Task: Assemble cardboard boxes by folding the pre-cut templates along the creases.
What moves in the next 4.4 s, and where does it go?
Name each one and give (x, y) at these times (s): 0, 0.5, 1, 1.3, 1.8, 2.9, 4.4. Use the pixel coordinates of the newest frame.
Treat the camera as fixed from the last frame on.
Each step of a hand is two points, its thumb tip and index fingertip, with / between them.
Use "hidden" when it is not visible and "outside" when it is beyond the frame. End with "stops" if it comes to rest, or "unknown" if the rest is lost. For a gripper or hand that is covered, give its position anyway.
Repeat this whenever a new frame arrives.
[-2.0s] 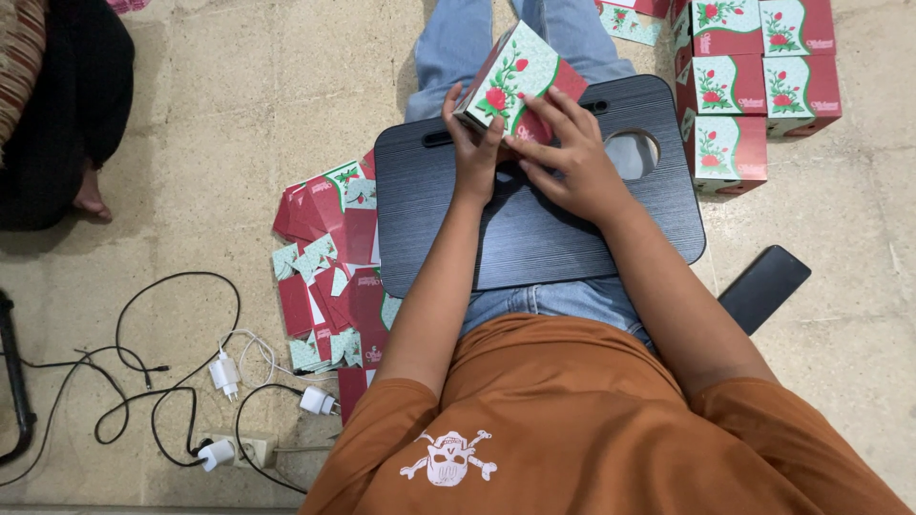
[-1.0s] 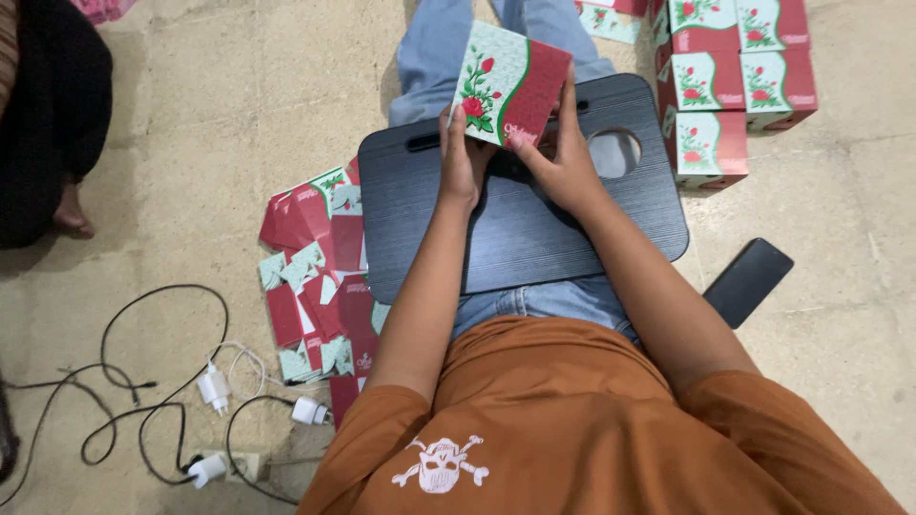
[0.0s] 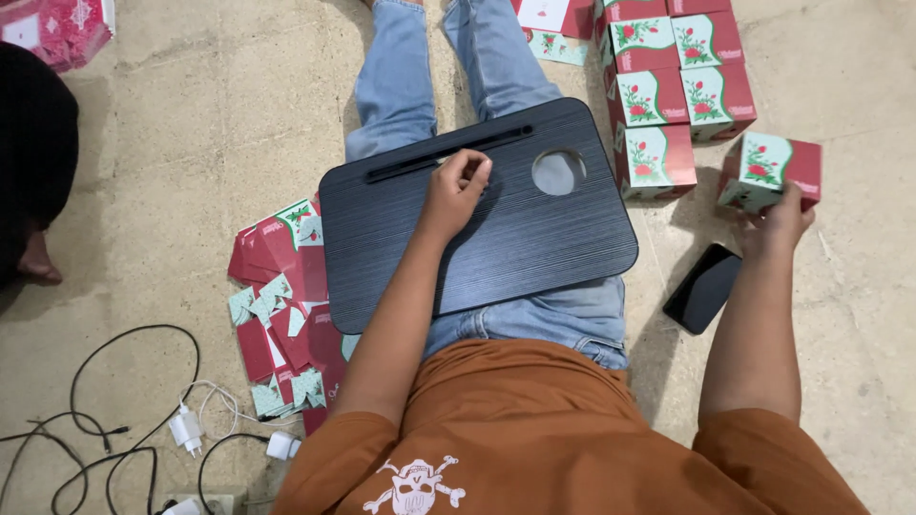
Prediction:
assembled red and mint rose-print box: (771, 175) (682, 105) (646, 114) (716, 173) stops
pre-cut cardboard box template: hidden hidden hidden hidden (354, 315) (347, 386) (419, 202)
left hand: (488, 163)/(490, 171) (340, 177)/(299, 161) (338, 175)/(324, 173) (297, 213)/(290, 212) (316, 236)/(280, 234) (322, 327)/(312, 322) (534, 269)/(532, 241)
right hand: (785, 182)/(799, 191) (715, 147)/(725, 147) (700, 148)/(735, 159) (714, 187)/(709, 204) (687, 256)/(689, 247) (677, 241)/(672, 237) (521, 205)/(520, 142)

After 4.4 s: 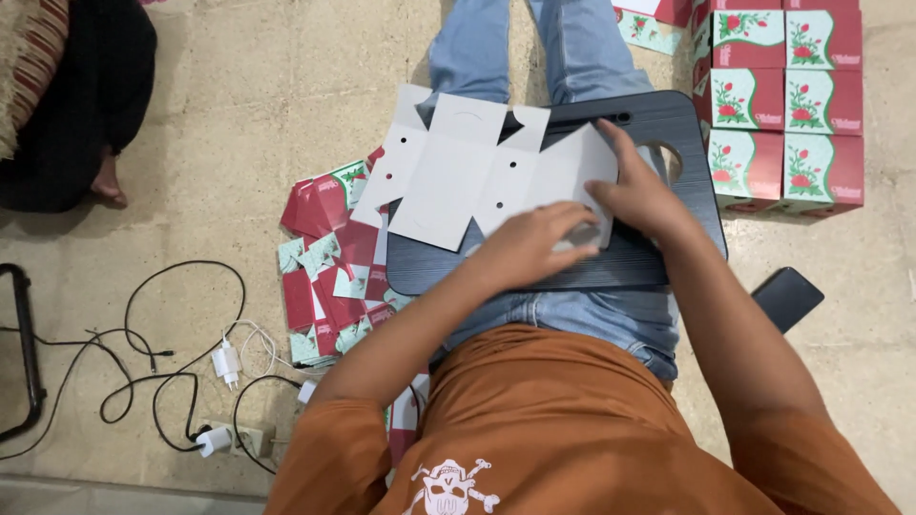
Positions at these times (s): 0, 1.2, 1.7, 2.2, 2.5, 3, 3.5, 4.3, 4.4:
pre-cut cardboard box template: (484, 169) (489, 195) (494, 193) (497, 188) stops
left hand: (594, 251)/(595, 223) (613, 195)/(601, 134) (611, 193)/(617, 155) (622, 217)/(613, 160) (622, 218)/(609, 159) (615, 191)/(586, 132) (569, 163)/(579, 148) (565, 176)/(575, 156) (563, 177)/(571, 155)
right hand: (589, 185)/(600, 119) (603, 129)/(609, 144) (620, 150)/(627, 126) (618, 211)/(642, 189) (614, 177)/(638, 158) (602, 157)/(608, 130) (631, 159)/(615, 132) (624, 154)/(609, 151) (631, 149)/(618, 148)

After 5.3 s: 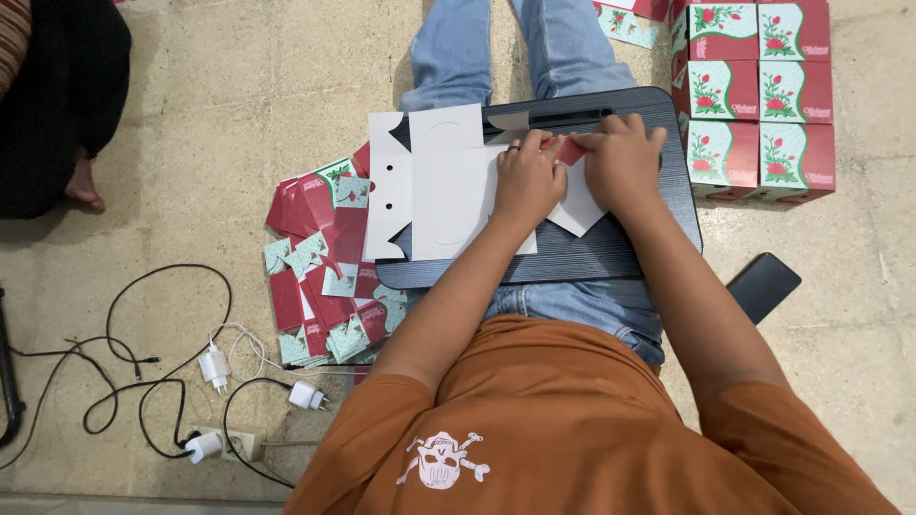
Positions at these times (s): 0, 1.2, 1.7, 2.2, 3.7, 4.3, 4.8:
pre-cut cardboard box template: (485, 182) (487, 183) (490, 179) (493, 176) (507, 193) (538, 182) (536, 181)
left hand: (553, 166)/(561, 142) (572, 179)/(563, 146) (549, 209)/(561, 153) (560, 196)/(559, 149) (551, 189)/(537, 165) (525, 162)/(545, 128) (521, 158)/(548, 148)
right hand: (596, 150)/(583, 148) (573, 186)/(603, 168) (599, 194)/(602, 165) (597, 195)/(622, 131) (572, 194)/(573, 177) (619, 173)/(596, 158) (598, 169)/(567, 142)

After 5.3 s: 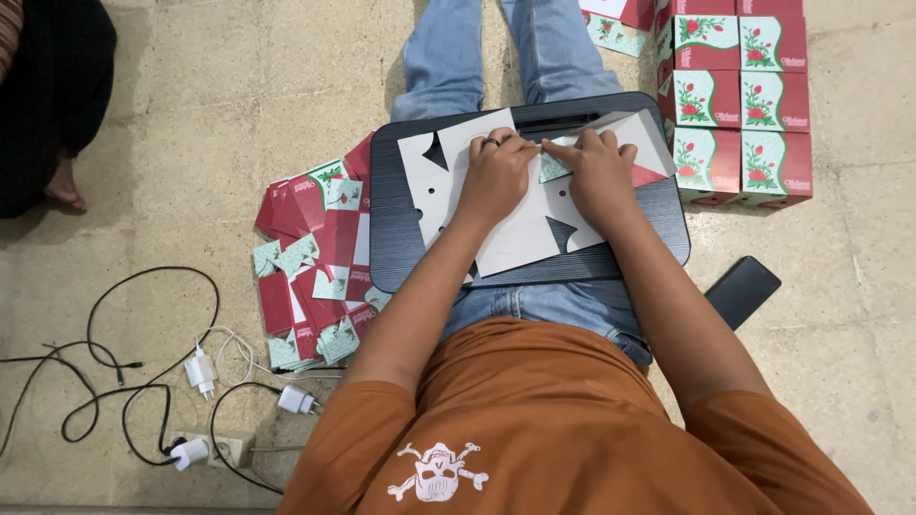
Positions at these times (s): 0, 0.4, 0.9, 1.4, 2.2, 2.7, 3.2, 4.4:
left hand: (518, 158)/(539, 153) (521, 160)/(542, 150) (519, 161)/(540, 148) (520, 163)/(541, 149) (547, 171)/(546, 149) (547, 173)/(547, 149) (562, 190)/(558, 174) (526, 146)/(522, 118)
right hand: (589, 167)/(552, 149) (593, 167)/(558, 147) (595, 163)/(562, 144) (597, 157)/(568, 143) (608, 233)/(604, 201) (579, 193)/(605, 192) (572, 202)/(603, 190) (556, 205)/(596, 183)

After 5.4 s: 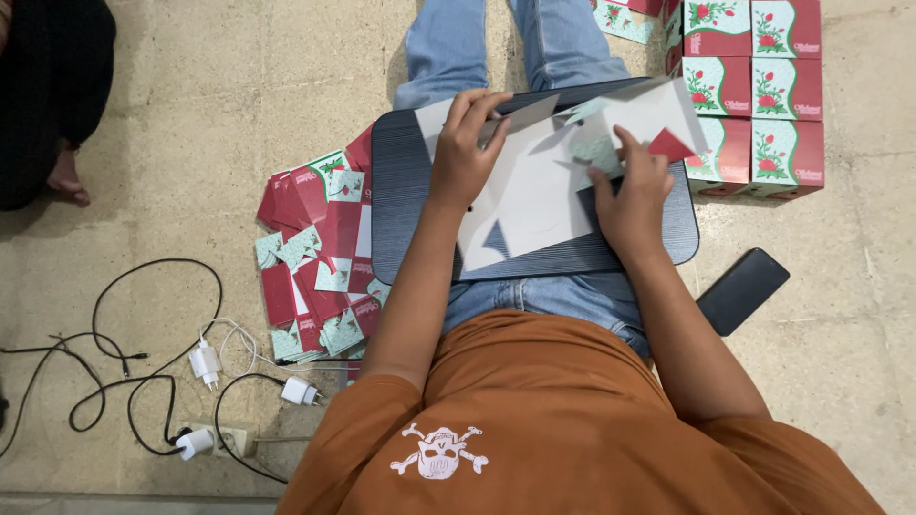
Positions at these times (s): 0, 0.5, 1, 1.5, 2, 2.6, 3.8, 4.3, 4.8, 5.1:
pre-cut cardboard box template: (551, 164) (568, 157) (568, 159) (566, 159) (570, 158) (570, 156) (568, 156) (570, 159) (570, 157) (562, 156)
left hand: (505, 120)/(511, 97) (532, 157)/(552, 141) (538, 161)/(548, 123) (504, 178)/(508, 176) (524, 155)/(540, 128) (536, 149)/(543, 122) (554, 172)/(547, 132) (557, 172)/(549, 134) (554, 171)/(554, 139) (533, 178)/(537, 163)
right hand: (594, 171)/(616, 131) (617, 175)/(640, 123) (595, 189)/(566, 159) (599, 186)/(576, 146) (596, 185)/(568, 150) (583, 238)/(634, 176) (588, 169)/(608, 175) (589, 169)/(609, 177) (534, 225)/(562, 209) (549, 272)/(554, 233)

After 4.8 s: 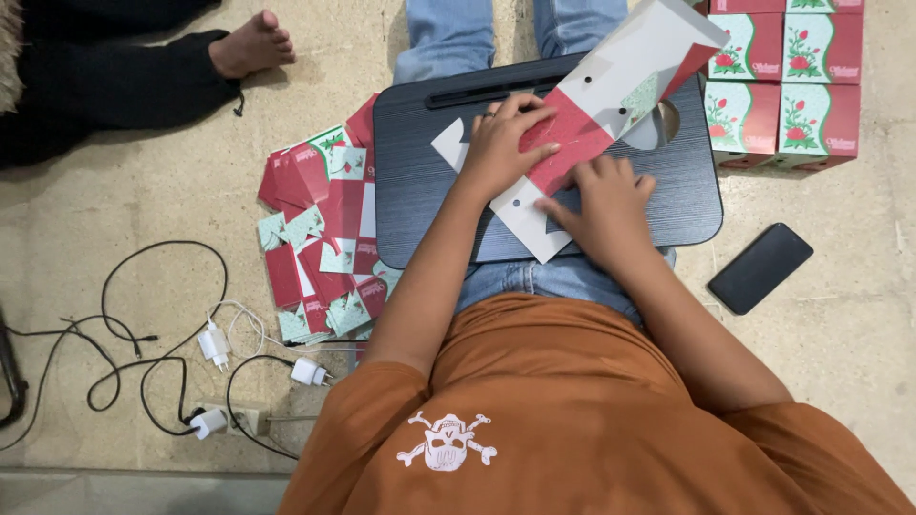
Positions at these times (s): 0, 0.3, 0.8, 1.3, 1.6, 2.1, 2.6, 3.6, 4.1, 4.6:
pre-cut cardboard box template: (575, 133) (567, 132) (533, 148) (523, 135) (496, 129) (481, 135) (481, 132) (479, 130) (473, 124) (474, 115)
left hand: (558, 148)/(558, 113) (536, 156)/(540, 139) (540, 209)/(512, 178) (543, 192)/(521, 144) (559, 148)/(565, 107) (566, 156)/(574, 116) (567, 150)/(571, 112) (557, 136)/(578, 118) (542, 128)/(562, 113) (558, 136)/(574, 126)
right hand: (537, 207)/(566, 189) (552, 256)/(557, 215) (609, 224)/(615, 187) (641, 139)/(651, 98) (605, 141)/(602, 131) (609, 131)/(582, 120) (622, 128)/(596, 125) (558, 233)/(568, 183) (581, 169)/(598, 156) (538, 182)/(587, 160)

